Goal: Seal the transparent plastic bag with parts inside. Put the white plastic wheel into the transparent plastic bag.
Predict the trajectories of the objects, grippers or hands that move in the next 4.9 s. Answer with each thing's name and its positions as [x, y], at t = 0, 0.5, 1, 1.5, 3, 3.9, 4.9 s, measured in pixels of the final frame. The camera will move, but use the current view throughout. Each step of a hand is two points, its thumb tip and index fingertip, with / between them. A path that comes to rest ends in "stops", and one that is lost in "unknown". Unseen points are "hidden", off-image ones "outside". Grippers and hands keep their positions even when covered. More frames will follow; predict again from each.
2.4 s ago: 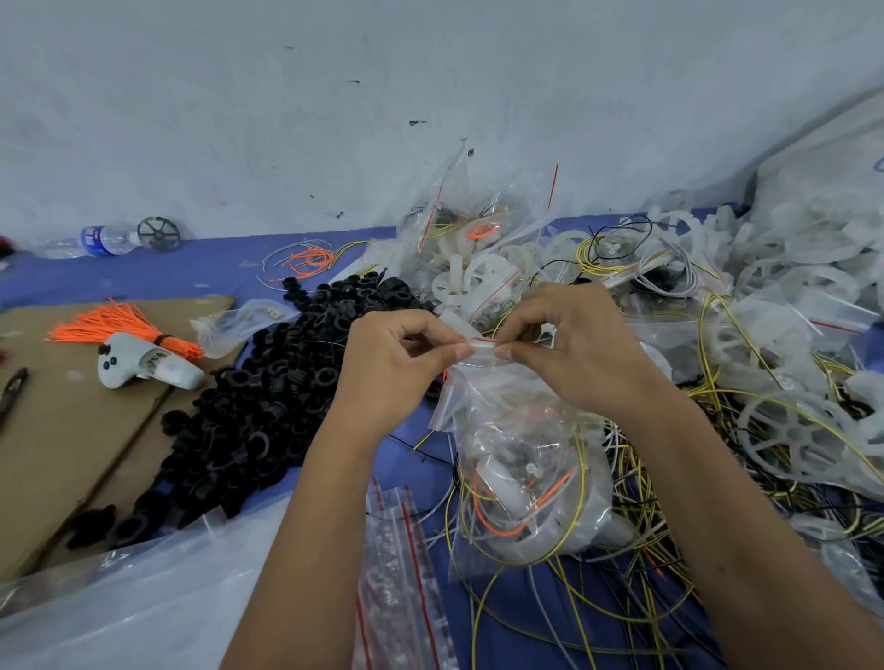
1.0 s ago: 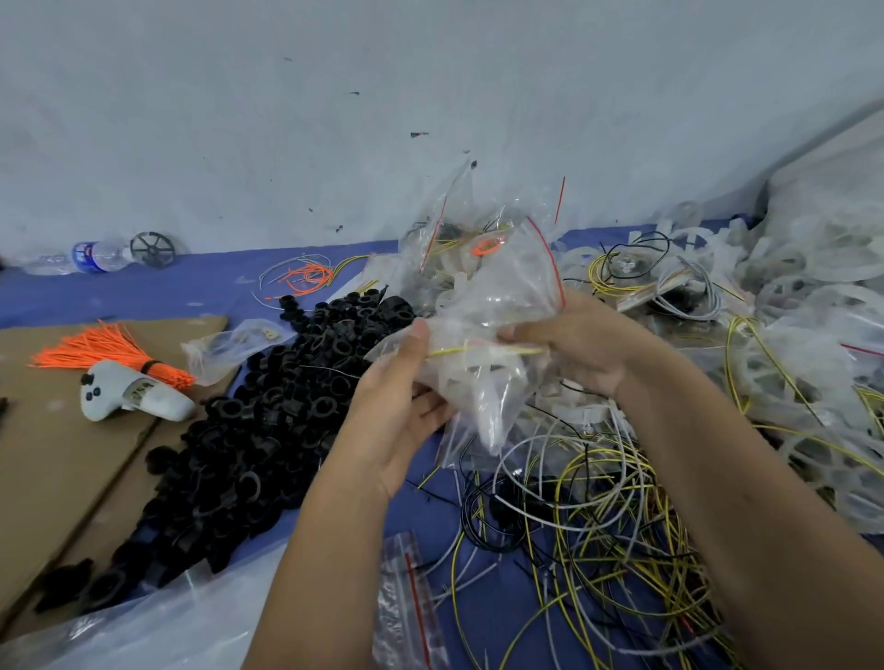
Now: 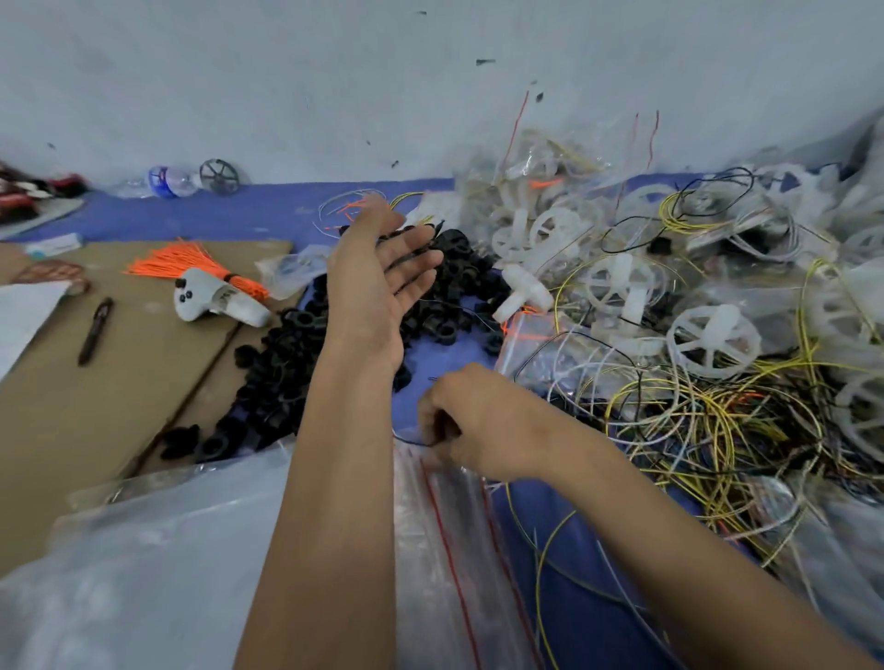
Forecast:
clear zip bag with red seal: [394, 566] [411, 556] [410, 518] [456, 463] [451, 415] [450, 397] [464, 398]
left hand: [377, 200]/[409, 223] [406, 207]/[431, 229] [428, 224]/[458, 263] [491, 341]/[468, 369] [522, 308]/[510, 358] [521, 305]/[512, 326] [545, 306]/[520, 335]
right hand: [444, 441]/[439, 443] [404, 475]/[423, 438] [442, 394]/[440, 399] [514, 339]/[519, 349] [545, 372]/[553, 384] [515, 323]/[512, 353] [541, 327]/[547, 350]

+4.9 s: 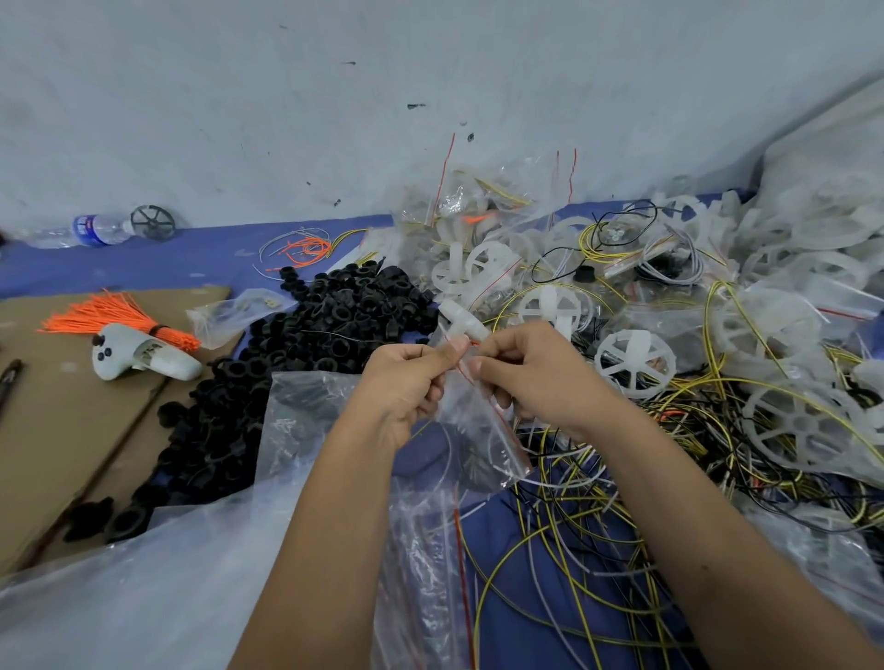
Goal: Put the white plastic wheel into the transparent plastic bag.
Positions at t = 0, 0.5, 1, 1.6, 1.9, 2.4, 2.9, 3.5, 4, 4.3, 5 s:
clear zip bag with red seal: [396, 442] [396, 440] [403, 425] [400, 446] [400, 430] [405, 413] [417, 419] [427, 425] [355, 394] [383, 403] [399, 431]
white plastic spoked wheel: [634, 363] [634, 363] [634, 363] [634, 363] [634, 363] [634, 363] [639, 362] [496, 374] [426, 412] [413, 426] hidden
left hand: [474, 341]/[449, 373] [471, 361]/[469, 380] [450, 363]/[437, 372] [405, 349]/[372, 354] [441, 352]/[413, 354] [431, 333]/[397, 341] [498, 348]/[466, 365] [440, 328]/[437, 356] [482, 308]/[480, 337] [480, 318]/[475, 343] [469, 360]/[468, 379]
right hand: [472, 362]/[479, 385] [479, 366]/[472, 370] [476, 330]/[473, 355] [509, 365]/[515, 361] [482, 355]/[471, 335] [472, 413]/[471, 394] [638, 362]/[635, 338] [501, 357]/[521, 363] [453, 392]/[458, 386] [439, 383]/[456, 389] [563, 336]/[566, 313]

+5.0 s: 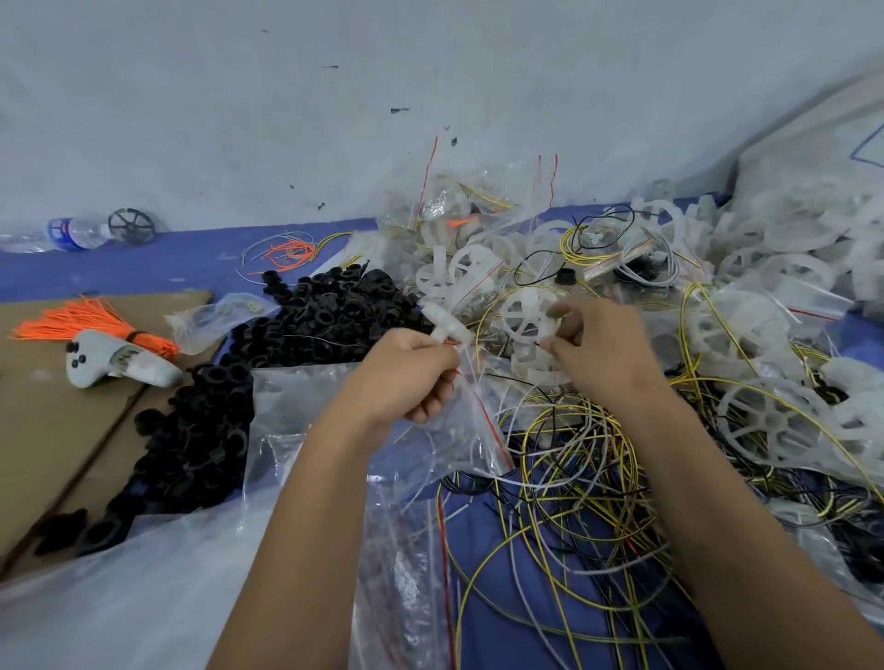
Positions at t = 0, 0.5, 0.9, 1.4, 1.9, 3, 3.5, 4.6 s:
clear zip bag with red seal: [380, 435] [382, 437] [384, 435] [381, 436] [381, 436] [365, 432] [367, 432] [346, 418]
white plastic spoked wheel: [541, 359] [541, 301] [538, 310] [510, 294] [467, 324] [511, 252] [428, 389] hidden
left hand: [450, 363]/[450, 382] [444, 367]/[443, 385] [433, 356]/[431, 376] [441, 319]/[434, 332] [501, 346]/[484, 293] [452, 336]/[445, 339] [425, 302]/[423, 318] [382, 304]/[374, 329]
right hand: [545, 338]/[547, 315] [574, 286]/[570, 297] [563, 279]/[565, 275] [543, 274]/[541, 304] [558, 282]/[560, 300] [559, 270]/[550, 271] [462, 369]/[466, 366] [460, 482]/[449, 453]

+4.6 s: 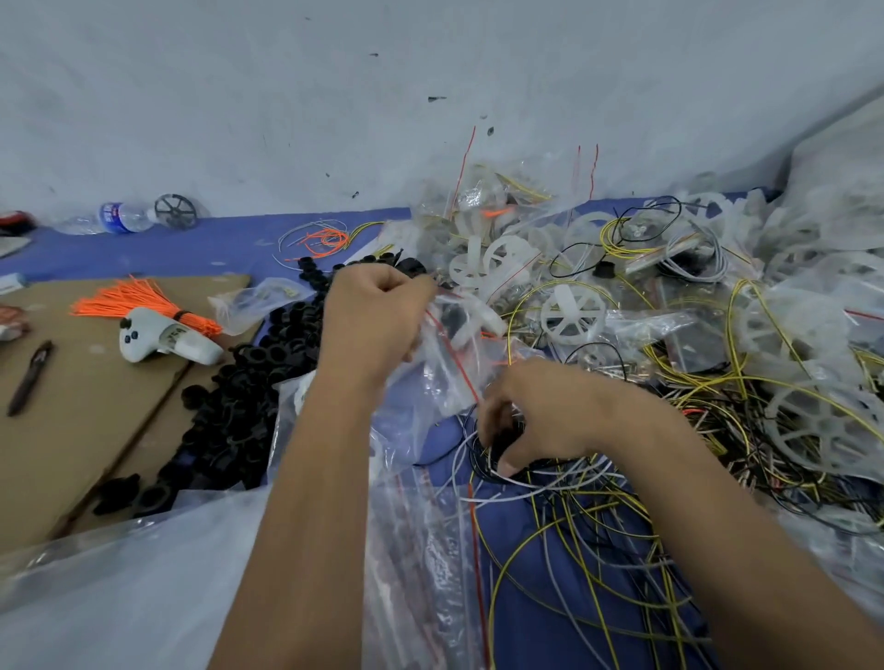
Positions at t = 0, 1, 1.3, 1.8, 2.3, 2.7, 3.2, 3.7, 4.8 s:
clear zip bag with red seal: [387, 401] [411, 423] [445, 427] [452, 426] [444, 432] [441, 429] [431, 426] [434, 420] [435, 419]
white plastic spoked wheel: hidden hidden [374, 441] [375, 449] [377, 455] [384, 464] [382, 464] [385, 457] [376, 457]
white plastic spoked wheel: hidden hidden [378, 391] [380, 390] [401, 394] [391, 397] [386, 398] [380, 394] [379, 389]
black plastic cap: [506, 449] [390, 443] [401, 444] [415, 445] [427, 446] [436, 440] hidden hidden hidden
small clear packet of hardware: [646, 332] [646, 332] [646, 332] [646, 332] [647, 307] [629, 295] [554, 393] hidden hidden
left hand: [423, 290]/[414, 314] [471, 304]/[464, 318] [528, 330]/[529, 344] [518, 338]/[517, 352] [572, 391]/[559, 404] [542, 332]/[541, 357] [512, 302]/[516, 319] [546, 295]/[549, 316] [548, 300]/[548, 323]
right hand: [493, 470]/[482, 441] [522, 329]/[513, 322] [645, 324]/[635, 322] [609, 373]/[614, 296] [613, 321]/[648, 324] [604, 269]/[607, 270] [528, 380]/[508, 357] [541, 418]/[558, 424] [536, 447]/[548, 448]

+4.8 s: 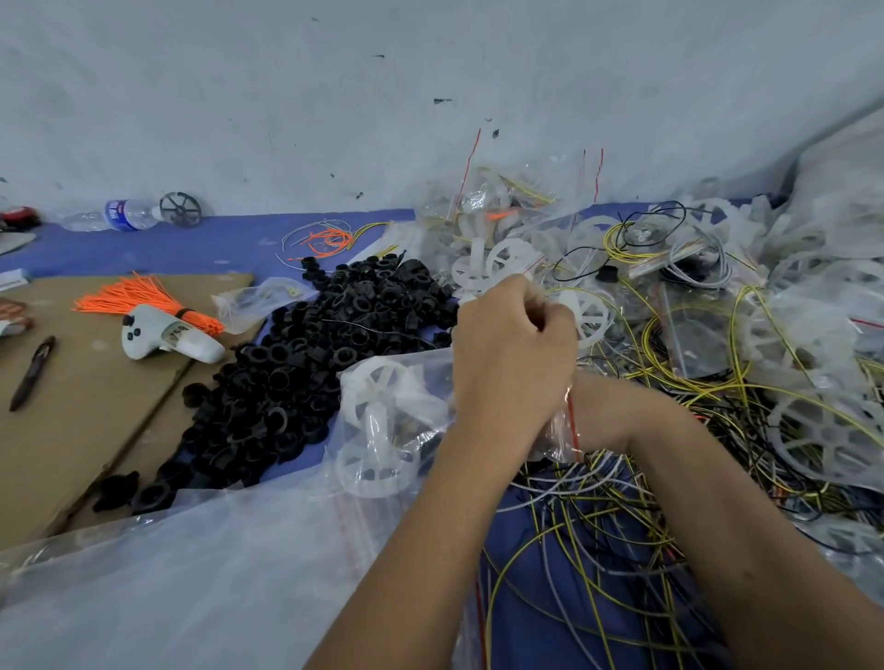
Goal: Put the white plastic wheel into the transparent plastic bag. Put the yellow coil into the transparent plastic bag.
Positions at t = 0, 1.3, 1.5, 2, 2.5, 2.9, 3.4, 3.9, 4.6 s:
clear zip bag with red seal: [435, 421] [456, 437] [452, 437] [420, 434] [436, 435] stops
yellow wire coil: [649, 356] [635, 355] [632, 357] [580, 298] [575, 300] [592, 324] [644, 271] [580, 254] [564, 273]
left hand: [550, 304]/[550, 327] [567, 377]/[561, 395] [558, 385]/[549, 399] [495, 374]/[492, 389] [539, 314]/[527, 301] [555, 344]/[565, 329] [560, 285]/[561, 260] [549, 281]/[584, 296] [529, 291]/[545, 314]
right hand: [536, 451]/[548, 453] [628, 384]/[658, 377] [631, 386]/[650, 387] [630, 327]/[626, 332] [621, 269]/[633, 329] [607, 303]/[608, 327] [681, 221]/[655, 252] [619, 228]/[598, 269] [589, 281]/[573, 316]

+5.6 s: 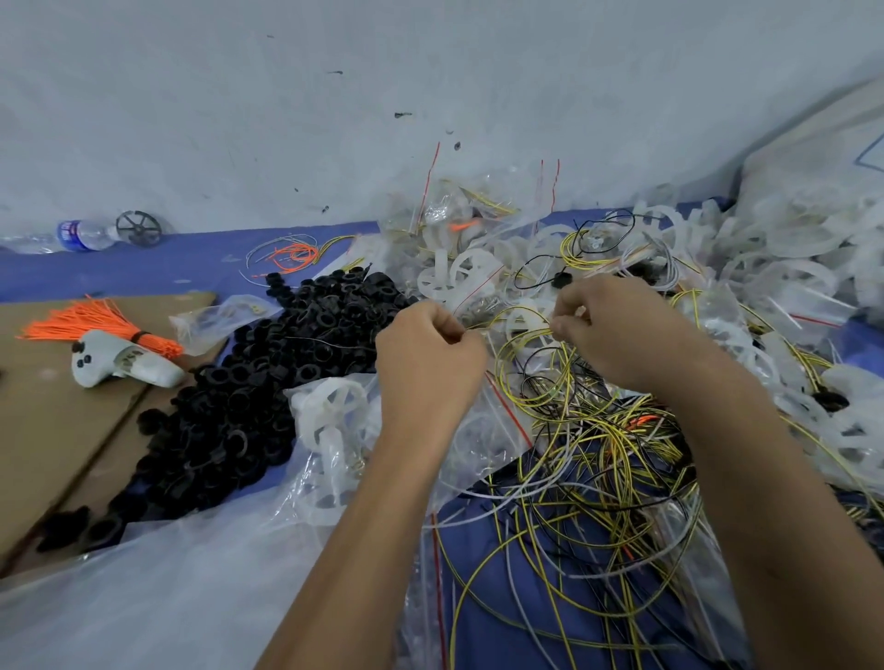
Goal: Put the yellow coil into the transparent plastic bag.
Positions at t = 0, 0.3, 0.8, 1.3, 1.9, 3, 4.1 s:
clear zip bag with red seal: [387, 445] [390, 443] [408, 439] [401, 436] [398, 439] [393, 447] [410, 451]
yellow wire coil: [529, 352] [518, 345] [443, 399] [381, 443] [369, 447] [373, 447] [383, 453]
black wire coil: hidden hidden hidden hidden hidden [542, 382] [601, 213]
left hand: [468, 341]/[473, 342] [490, 336]/[495, 337] [532, 343]/[540, 347] [502, 325]/[505, 326] [500, 318]/[506, 319] [443, 377]/[444, 377] [520, 326]/[521, 339]
right hand: [550, 313]/[554, 332] [514, 333]/[523, 359] unknown

